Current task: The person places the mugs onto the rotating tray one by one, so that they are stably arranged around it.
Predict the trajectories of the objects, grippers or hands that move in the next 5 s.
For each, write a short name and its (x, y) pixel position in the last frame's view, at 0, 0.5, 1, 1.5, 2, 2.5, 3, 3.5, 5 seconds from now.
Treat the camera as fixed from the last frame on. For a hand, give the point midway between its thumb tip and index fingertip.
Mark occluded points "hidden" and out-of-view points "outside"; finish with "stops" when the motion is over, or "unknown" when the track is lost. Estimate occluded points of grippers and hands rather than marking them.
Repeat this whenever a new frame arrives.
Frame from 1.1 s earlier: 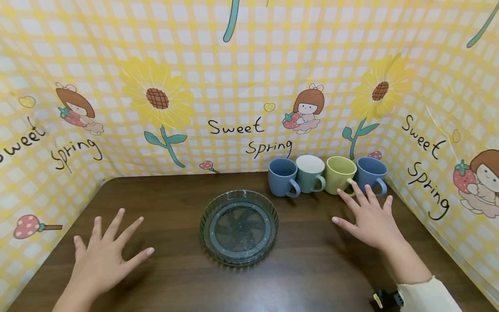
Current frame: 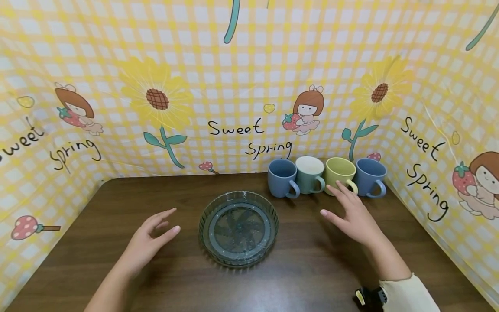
left hand: (170, 217) (185, 214) (192, 216) (195, 220) stops
right hand: (315, 199) (305, 193) (298, 191) (288, 188) (285, 191) (285, 194) (288, 193) (289, 193) (287, 189)

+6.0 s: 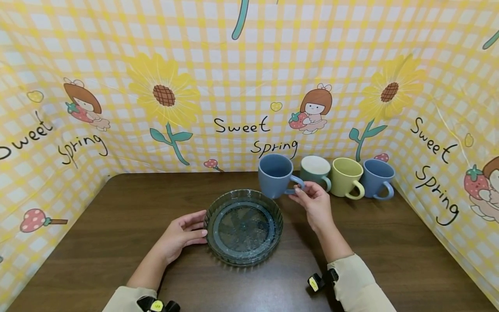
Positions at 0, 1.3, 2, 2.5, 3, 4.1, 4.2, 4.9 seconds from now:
blue mug: (275, 176) (254, 188) (247, 194) stops
left hand: (199, 221) (199, 220) (199, 221) (199, 221) (200, 221) (203, 206) (204, 206) (203, 211)
right hand: (288, 187) (270, 197) (263, 199) (262, 197) (264, 197) (269, 196) (270, 196) (278, 196)

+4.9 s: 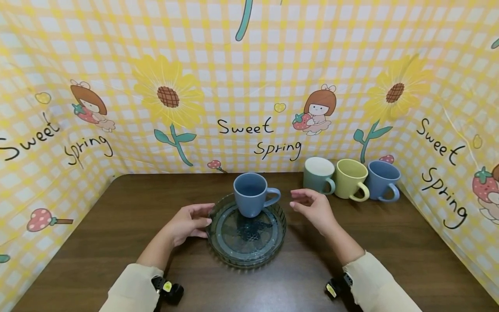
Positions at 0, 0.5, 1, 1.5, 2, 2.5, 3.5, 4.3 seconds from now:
blue mug: (250, 194) (249, 194) (248, 195) (246, 195) (244, 195) (242, 195) stops
left hand: (206, 212) (205, 214) (204, 215) (204, 217) (204, 220) stops
right hand: (282, 197) (288, 196) (297, 196) (305, 195) (315, 193) (322, 191) (316, 192) (320, 189)

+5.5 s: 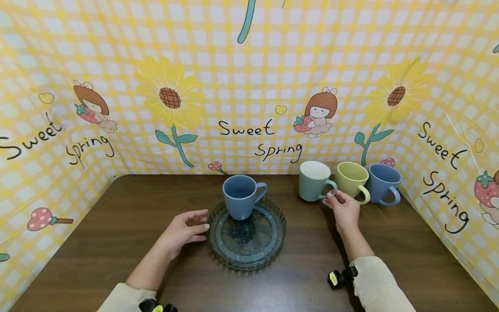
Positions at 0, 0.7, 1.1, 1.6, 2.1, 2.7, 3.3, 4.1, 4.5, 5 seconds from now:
teal mug with white interior: (313, 181) (313, 181) (313, 182) (313, 183) (311, 182) (311, 183) (308, 183) (300, 183) (296, 183) (288, 186)
right hand: (318, 192) (318, 193) (318, 194) (319, 194) (317, 193) (317, 194) (315, 195) (309, 195) (305, 195) (299, 198)

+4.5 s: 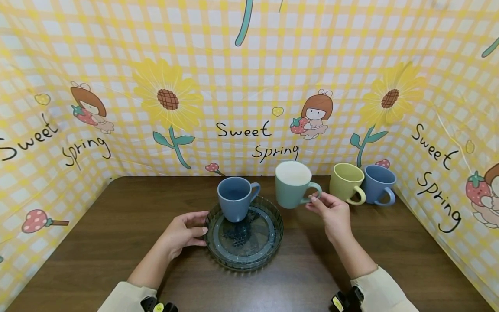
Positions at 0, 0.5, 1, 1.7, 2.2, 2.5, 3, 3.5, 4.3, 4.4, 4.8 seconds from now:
teal mug with white interior: (292, 184) (285, 187) (279, 189) (270, 193) (265, 198) (263, 200) stops
right hand: (301, 196) (295, 198) (290, 199) (282, 204) (276, 208) (273, 211) (272, 212) (271, 210) (280, 206) stops

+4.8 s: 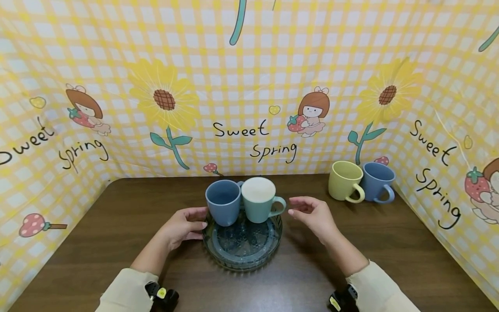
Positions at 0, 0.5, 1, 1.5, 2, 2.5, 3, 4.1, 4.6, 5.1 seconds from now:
blue mug: (224, 202) (222, 203) (221, 205) (219, 206) (218, 207) (218, 207) (217, 209) (216, 211) (216, 212) (215, 216)
teal mug with white interior: (258, 199) (256, 199) (254, 198) (252, 197) (252, 197) (251, 197) (249, 197) (246, 196) (244, 196) (240, 196)
left hand: (201, 216) (200, 218) (199, 221) (199, 223) (198, 225) (199, 227) (198, 229) stops
right hand: (281, 205) (283, 204) (286, 204) (294, 202) (302, 200) (308, 199) (315, 199) (331, 196) (336, 195) (343, 194)

